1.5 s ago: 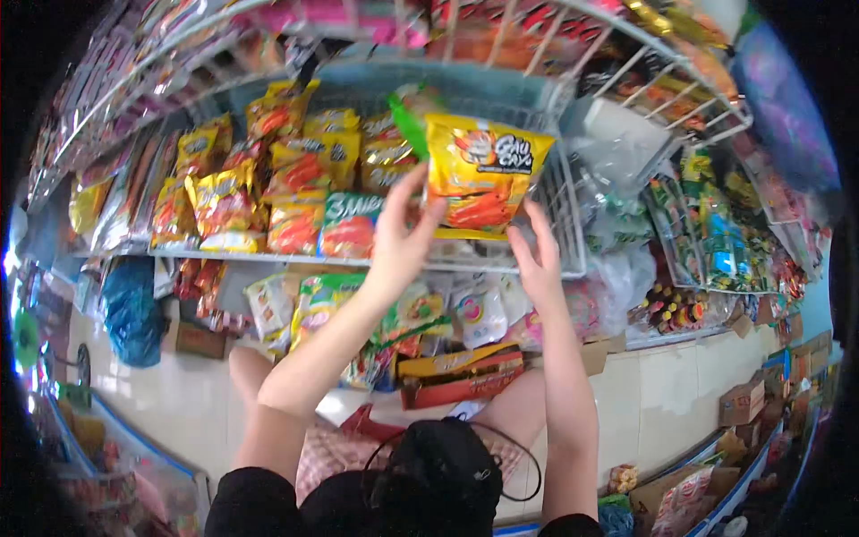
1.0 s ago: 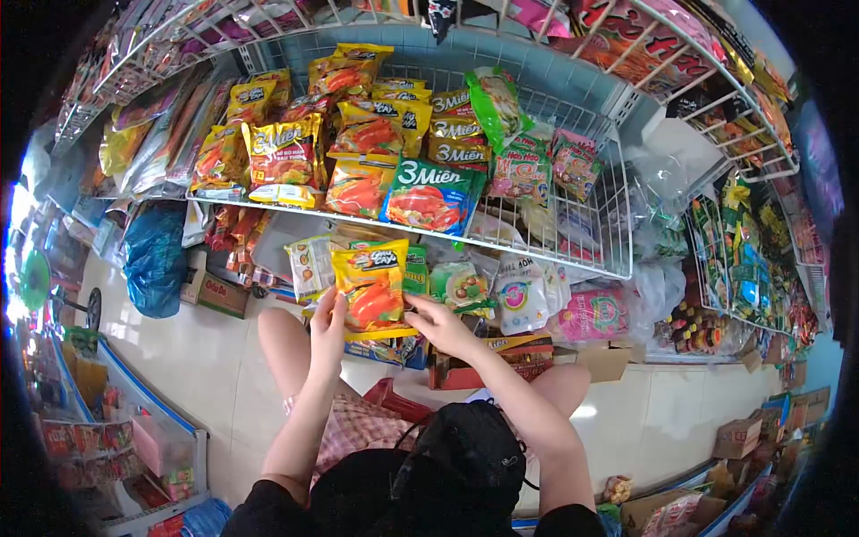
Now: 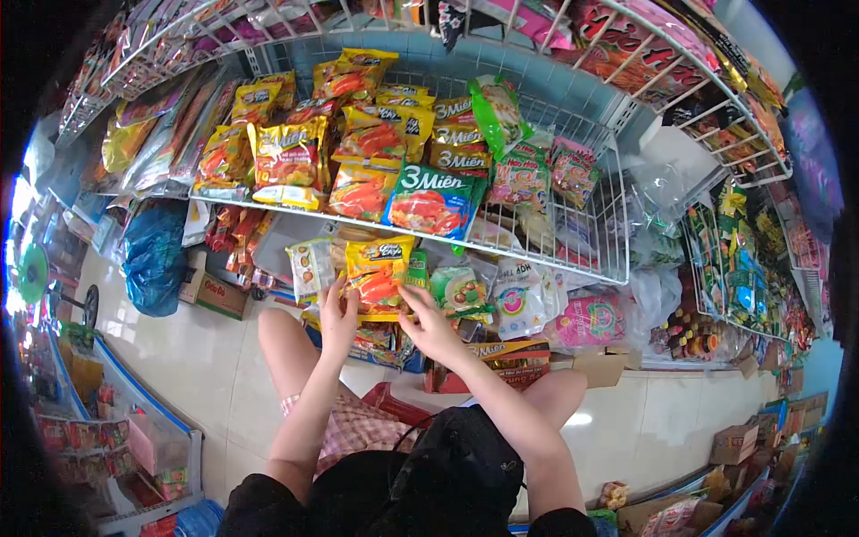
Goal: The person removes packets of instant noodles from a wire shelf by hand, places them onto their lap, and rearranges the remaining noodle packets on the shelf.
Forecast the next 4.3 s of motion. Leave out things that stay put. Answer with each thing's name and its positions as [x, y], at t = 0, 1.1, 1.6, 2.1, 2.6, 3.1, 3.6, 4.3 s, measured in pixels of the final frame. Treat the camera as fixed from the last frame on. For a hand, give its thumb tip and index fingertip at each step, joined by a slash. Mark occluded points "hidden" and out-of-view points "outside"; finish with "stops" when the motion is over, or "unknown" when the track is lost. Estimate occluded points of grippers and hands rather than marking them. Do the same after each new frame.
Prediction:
green Hao Hao noodle packet: [519, 175] [522, 175] [521, 199] [520, 201] [520, 201] [520, 202] [519, 195] [373, 276]
left hand: [352, 293]/[344, 278] [508, 203]/[493, 178] [514, 208]/[496, 209] [513, 212]/[496, 209] [512, 211]/[495, 210] [513, 209]/[495, 208] [482, 235]/[469, 195] [342, 299]/[334, 279]
right hand: [400, 315]/[401, 285] [523, 205]/[548, 192] [543, 196]/[547, 212] [537, 199]/[544, 214] [537, 200]/[543, 209] [537, 199]/[545, 205] [545, 210]/[552, 191] [394, 286]/[417, 263]

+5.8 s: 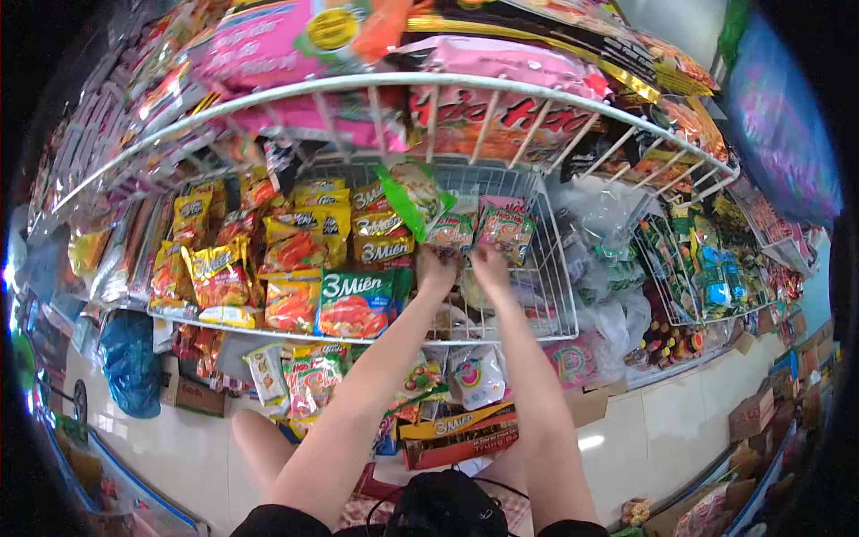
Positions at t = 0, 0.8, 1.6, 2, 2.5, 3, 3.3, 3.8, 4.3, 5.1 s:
green Hao Hao noodle packet: [452, 234] [461, 265] [449, 404] [469, 414] [451, 440] [433, 439] [432, 442] stops
left hand: [453, 255]/[439, 245] [456, 272]/[441, 273] [437, 430]/[424, 404] [453, 436]/[444, 413] [438, 455]/[432, 447] [425, 452]/[414, 446] [417, 452]/[410, 441] [417, 452]/[409, 442] [424, 449]/[419, 428] [493, 251]/[487, 233]
right hand: [470, 251]/[476, 245] [483, 254]/[485, 256] [475, 409]/[480, 391] [486, 416]/[488, 411] [469, 437]/[472, 434] [448, 440]/[451, 432] [445, 444]/[450, 437] [448, 443]/[450, 437] [463, 430]/[466, 419] [518, 250]/[532, 246]

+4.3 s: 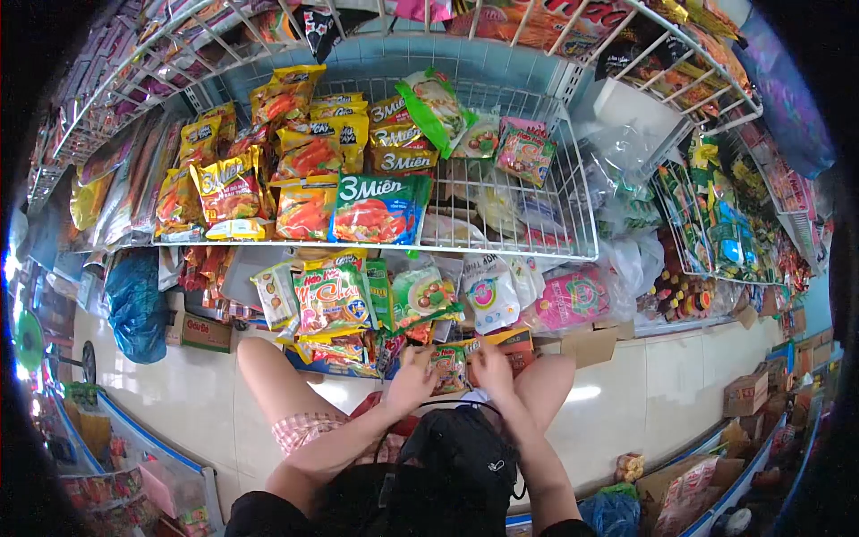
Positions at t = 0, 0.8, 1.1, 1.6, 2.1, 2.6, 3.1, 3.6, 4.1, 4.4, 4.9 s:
green Hao Hao noodle packet: [525, 154] [526, 151] [521, 161] [522, 161] [461, 343] [448, 360] [446, 360] [451, 367] [445, 370] [439, 365] [438, 364]
left hand: [436, 371]/[432, 348] [515, 168]/[509, 150] [511, 171]/[500, 160] [494, 176]/[483, 152] [440, 355]/[430, 331] [435, 368]/[430, 355] [433, 374]/[427, 370] [441, 383]/[435, 379] [431, 383]/[425, 377] [422, 371]/[411, 357] [411, 161]/[404, 127]
right hand: [477, 353]/[480, 341] [538, 171]/[552, 170] [539, 172]/[537, 173] [553, 199]/[555, 181] [488, 359]/[489, 344] [464, 371]/[466, 359] [463, 366]/[471, 354] [483, 362]/[484, 359] [468, 366]/[470, 360] [463, 368]/[464, 358] [490, 199]/[489, 184]

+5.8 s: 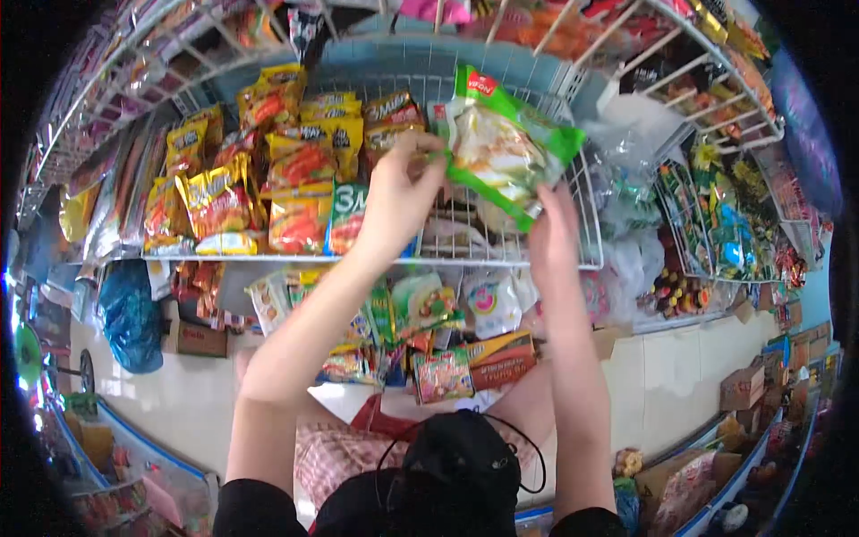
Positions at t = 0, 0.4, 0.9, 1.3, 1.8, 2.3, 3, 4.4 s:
bright green Vifon noodle packet: [506, 148] [460, 371] [436, 369] [441, 370] [444, 380] [447, 392] stops
left hand: [441, 164]/[441, 151] [435, 402]/[430, 397] [422, 395]/[417, 389] [424, 389]/[418, 382] [480, 487]/[477, 468] unknown
right hand: [543, 191]/[536, 171] [494, 378]/[496, 359] [467, 370]/[469, 366] [471, 367]/[473, 364] [486, 368]/[487, 363] [501, 367]/[500, 360] [494, 368]/[493, 361] [493, 145]/[500, 136]

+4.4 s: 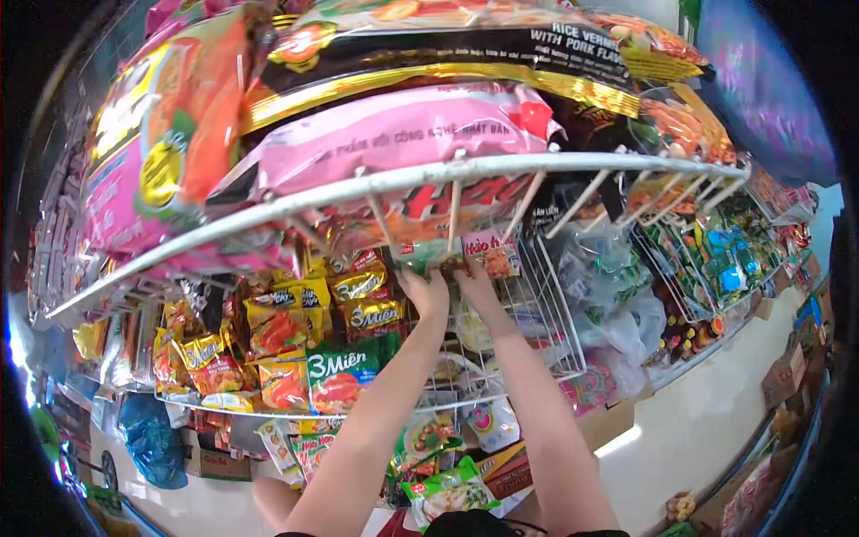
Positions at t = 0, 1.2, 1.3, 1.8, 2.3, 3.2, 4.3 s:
white and green Vifon pho packet: [429, 255] [461, 457] [452, 474] [448, 480] [452, 490] stops
pink Hao Hao noodle packet: [491, 254] [491, 254] [491, 254] [491, 254] [491, 254] [493, 269] [442, 480]
left hand: [433, 268]/[403, 259] [421, 496]/[416, 481] [424, 507]/[418, 495] [429, 508]/[404, 490] [431, 480]/[420, 458] [486, 266]/[475, 265] [428, 509]/[411, 483]
right hand: [456, 271]/[463, 257] [491, 483]/[498, 466] [482, 486]/[487, 474] [473, 480]/[478, 472] [511, 439]/[507, 430] [506, 262]/[511, 265] [469, 488]/[472, 473]

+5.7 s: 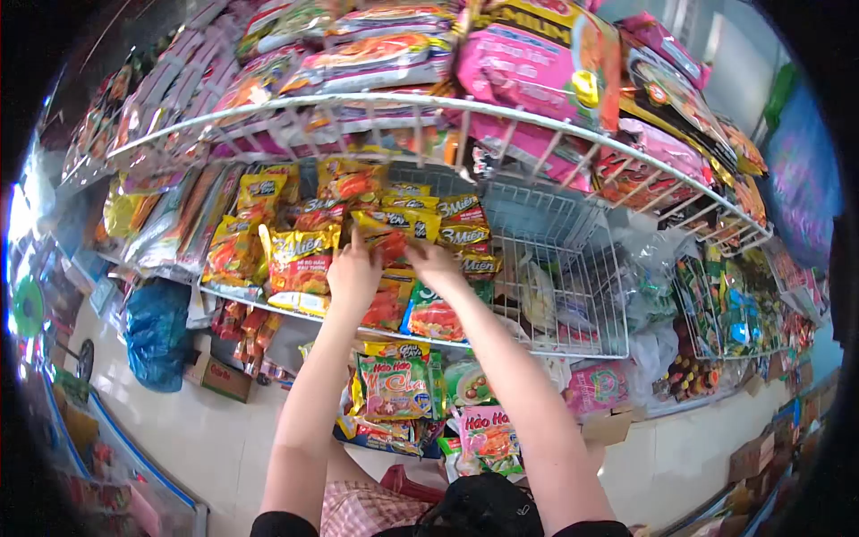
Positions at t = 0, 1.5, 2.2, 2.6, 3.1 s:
yellow Gau Cay noodle packet: [383, 239] [576, 241] stops
yellow Gau Cay noodle packet: [387, 301] [387, 301] [383, 291] [385, 283] [389, 240]
left hand: [377, 252]/[354, 229] [577, 254]/[566, 228] [366, 297]/[343, 276] [369, 293]/[343, 274] [381, 276]/[350, 246]
right hand: [405, 245]/[410, 246] [595, 239]/[587, 233] [411, 275]/[431, 250] [406, 277]/[430, 261] [408, 261]/[429, 226]

